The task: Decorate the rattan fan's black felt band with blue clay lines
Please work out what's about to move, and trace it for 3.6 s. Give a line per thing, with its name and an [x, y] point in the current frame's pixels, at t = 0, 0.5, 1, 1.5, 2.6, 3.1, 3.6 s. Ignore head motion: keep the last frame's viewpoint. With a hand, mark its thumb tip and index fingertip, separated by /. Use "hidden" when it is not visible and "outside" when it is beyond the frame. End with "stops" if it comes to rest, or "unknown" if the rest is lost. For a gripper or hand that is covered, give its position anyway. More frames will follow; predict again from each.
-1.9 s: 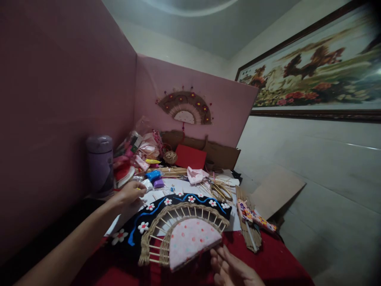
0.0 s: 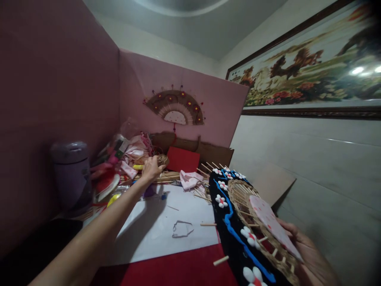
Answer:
rattan fan with black felt band: [247, 222] [248, 209] [246, 216] [231, 210] hidden [195, 195] [180, 200]
ball of jute twine: [162, 161] [166, 160] [186, 194] [179, 209] hidden hidden hidden
left hand: [164, 165]/[159, 158] [171, 162]/[164, 154] [184, 195]/[185, 184] [173, 191]/[173, 186] [164, 190]/[162, 193] [172, 219]/[174, 210] [144, 196]/[147, 195]
right hand: [268, 222]/[252, 212] [265, 210]/[249, 204] [265, 215]/[249, 204] [252, 208]/[238, 197] unknown

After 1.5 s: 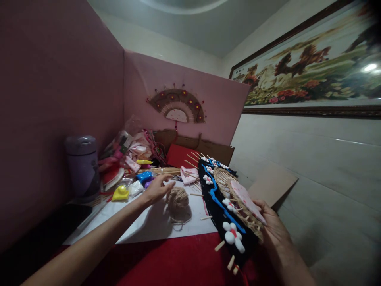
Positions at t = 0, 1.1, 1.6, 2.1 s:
rattan fan with black felt band: [226, 202] hidden [194, 188] [179, 192]
left hand: [173, 184]/[173, 179] [164, 182]/[162, 185] [171, 208]/[173, 200] [146, 187]/[149, 185]

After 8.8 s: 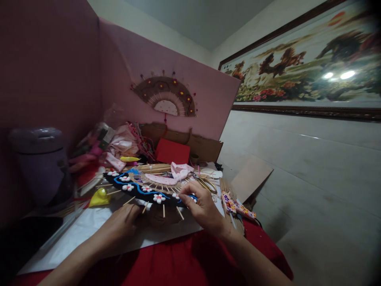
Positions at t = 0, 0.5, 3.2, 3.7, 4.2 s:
right hand: [181, 194]/[182, 199] [191, 193]/[188, 195] [158, 281]/outside unknown

